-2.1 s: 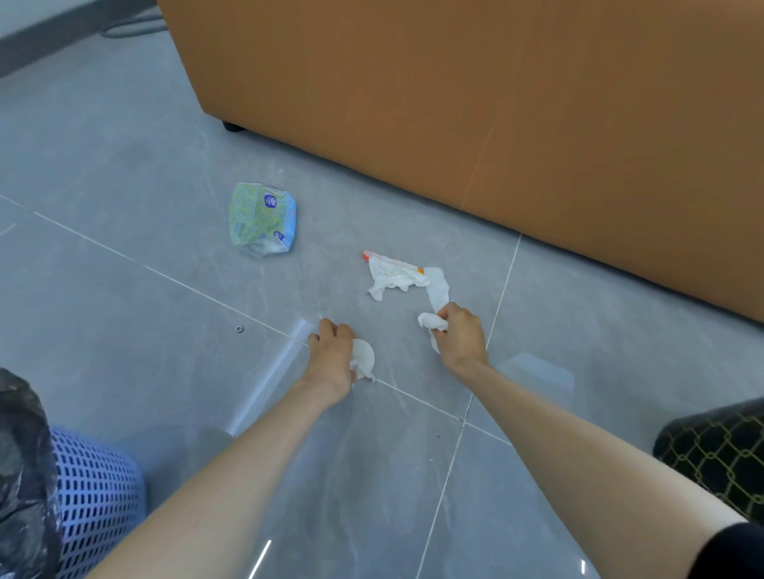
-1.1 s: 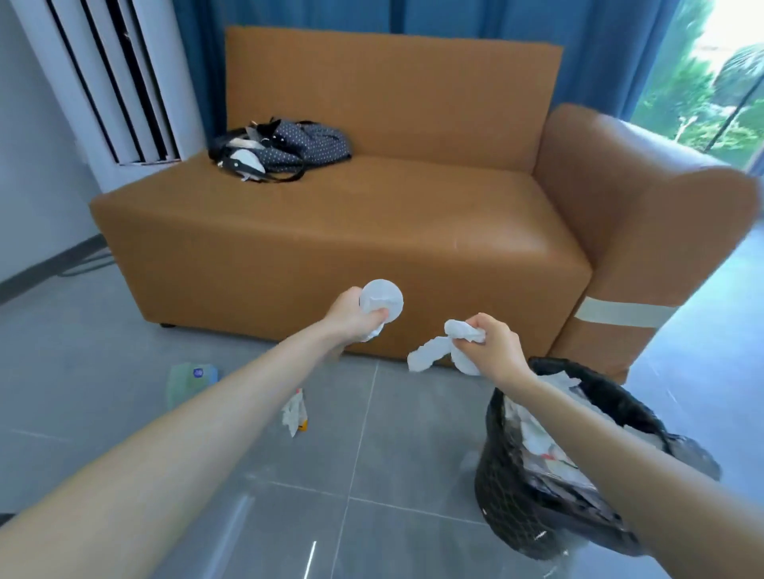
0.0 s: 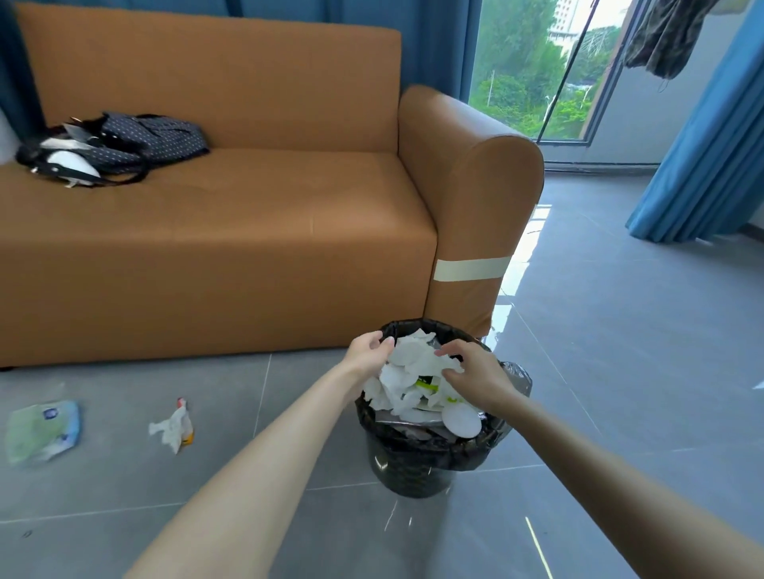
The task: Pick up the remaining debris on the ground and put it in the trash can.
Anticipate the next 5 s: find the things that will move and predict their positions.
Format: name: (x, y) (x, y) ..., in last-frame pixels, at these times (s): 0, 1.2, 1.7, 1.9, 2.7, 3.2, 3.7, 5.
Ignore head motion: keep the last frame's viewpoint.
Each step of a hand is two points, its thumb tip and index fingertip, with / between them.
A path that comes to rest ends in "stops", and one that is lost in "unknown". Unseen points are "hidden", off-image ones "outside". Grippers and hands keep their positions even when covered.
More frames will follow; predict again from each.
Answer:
crumpled white tissue: (412, 364) (390, 390) (384, 391) hidden hidden hidden hidden hidden
white tissue with orange-red wrapper strip: (174, 427) (174, 427) (174, 427) (174, 427) (174, 427) (153, 428) (30, 514) (223, 338)
green and blue tissue packet: (43, 431) (43, 431) (43, 431) (43, 431) (43, 431) (48, 434) outside (130, 288)
left hand: (392, 337)/(377, 331) (351, 334)/(351, 328) (257, 254)/(263, 244) (170, 275)/(176, 266) (54, 439)/(30, 432) (68, 453)/(60, 440) outside (142, 308)/(143, 294)
right hand: (445, 365)/(434, 347) (396, 410)/(382, 379) (336, 328)/(320, 320) (259, 348)/(242, 341) (172, 430)/(174, 409) (142, 424)/(150, 443) (17, 527)/(20, 521) (207, 328)/(209, 334)

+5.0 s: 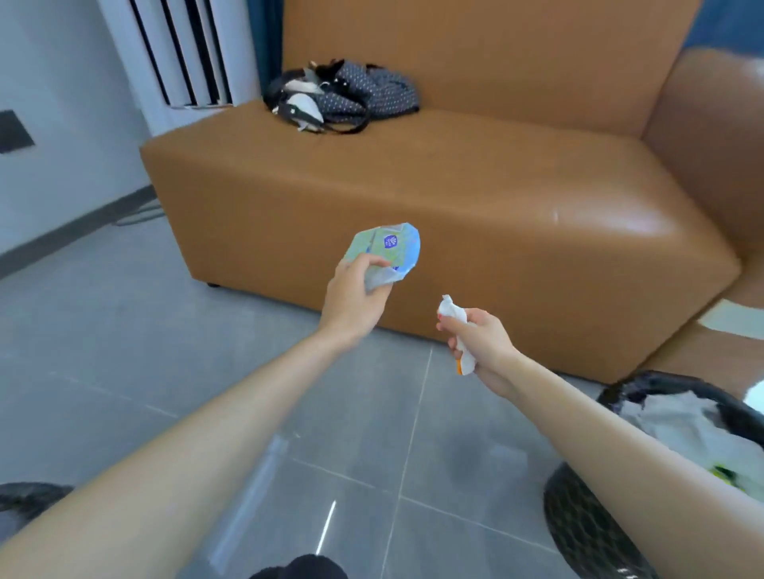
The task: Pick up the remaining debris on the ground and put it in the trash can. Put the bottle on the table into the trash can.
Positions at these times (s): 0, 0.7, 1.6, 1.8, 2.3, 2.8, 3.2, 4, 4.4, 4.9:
white tissue with orange-red wrapper strip: (457, 334) outside outside outside outside outside outside outside outside hidden
green and blue tissue packet: (384, 252) outside (736, 475) (691, 468) (703, 464) (734, 474) stops
left hand: (391, 277)/(393, 261) outside (705, 488)/(694, 422) (702, 488)/(700, 423) (710, 460)/(695, 401) (734, 405)/(719, 343) (509, 326)/(506, 291) outside unknown
right hand: (443, 317)/(443, 325) outside (722, 512)/(735, 464) (689, 505)/(693, 469) (725, 516)/(713, 473) outside (579, 356)/(562, 334) outside unknown

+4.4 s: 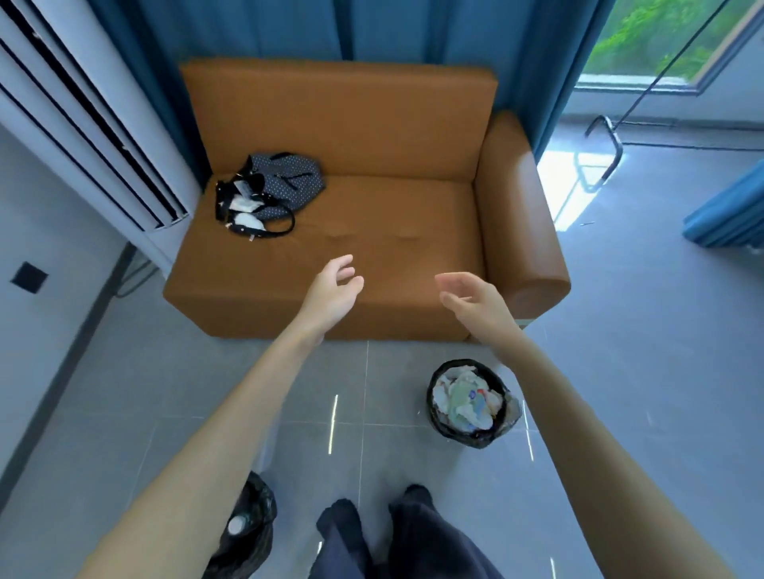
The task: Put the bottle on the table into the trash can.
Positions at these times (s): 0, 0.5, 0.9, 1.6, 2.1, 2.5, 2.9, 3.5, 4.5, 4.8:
left hand: (361, 276)/(354, 252) (548, 286)/(545, 264) (744, 311)/(749, 295) outside outside outside outside outside outside outside
right hand: (443, 294)/(433, 278) (636, 329)/(634, 313) outside outside outside outside outside outside outside outside

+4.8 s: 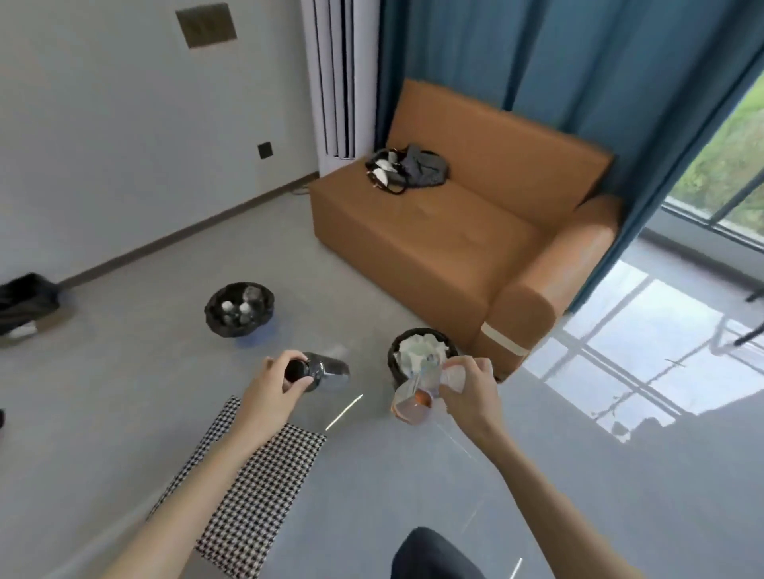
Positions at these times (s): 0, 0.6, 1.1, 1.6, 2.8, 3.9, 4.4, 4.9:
small dark bottle with black cap: (319, 370) (234, 275) (202, 261) (201, 278) (214, 298) stops
clear tea bottle with white cap: (424, 392) (315, 262) (256, 248) (227, 266) (242, 287) outside stops
blue mesh trash can with black liner: (240, 312) (240, 312) (240, 312) (240, 312) (240, 312) (240, 312) (242, 310) (231, 269)
left hand: (309, 377)/(307, 361) (232, 271)/(223, 267) (202, 257)/(194, 256) (205, 275)/(198, 275) (214, 301)/(206, 306) (197, 298)/(192, 301) (211, 314)/(210, 312) (197, 273)/(196, 271)
right hand: (441, 380)/(440, 365) (313, 220)/(312, 219) (248, 212)/(245, 209) (217, 240)/(212, 237) (232, 263)/(229, 262) (266, 283)/(272, 280) (266, 306)/(268, 301) (258, 266)/(258, 260)

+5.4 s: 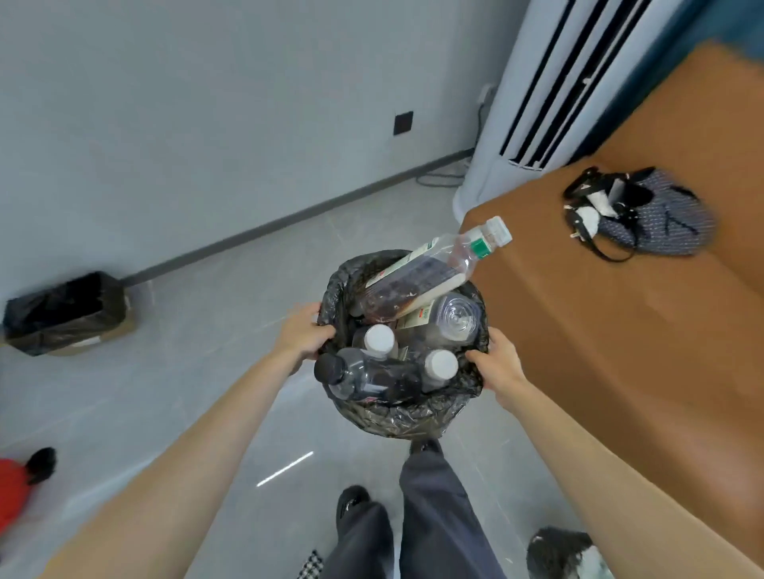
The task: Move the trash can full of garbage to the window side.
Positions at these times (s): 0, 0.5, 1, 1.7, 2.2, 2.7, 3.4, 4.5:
blue mesh trash can with black liner: (402, 344) outside outside hidden hidden hidden hidden outside
left hand: (331, 331)/(341, 315) (682, 403)/(700, 382) outside unknown
right hand: (470, 355)/(470, 327) outside unknown

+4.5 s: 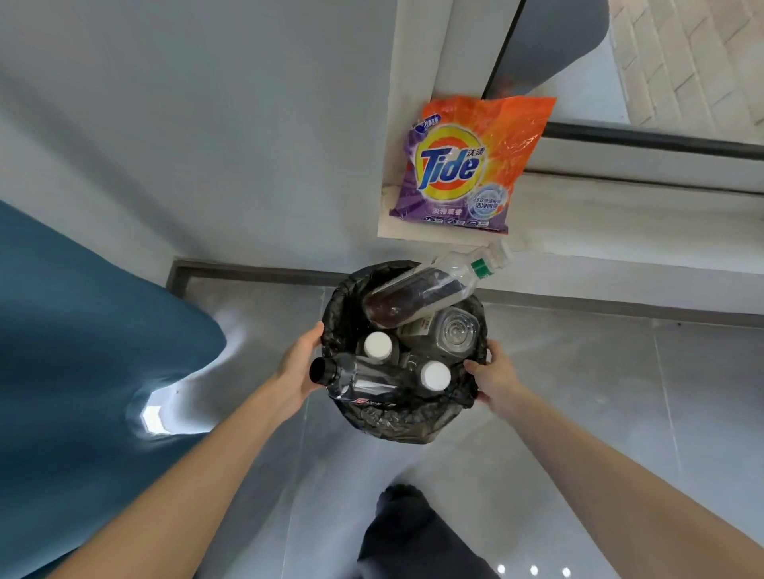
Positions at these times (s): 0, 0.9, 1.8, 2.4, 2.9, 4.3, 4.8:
blue mesh trash can with black liner: (403, 351) (441, 369) (441, 369) hidden hidden hidden hidden
right hand: (467, 364)/(472, 344) outside unknown

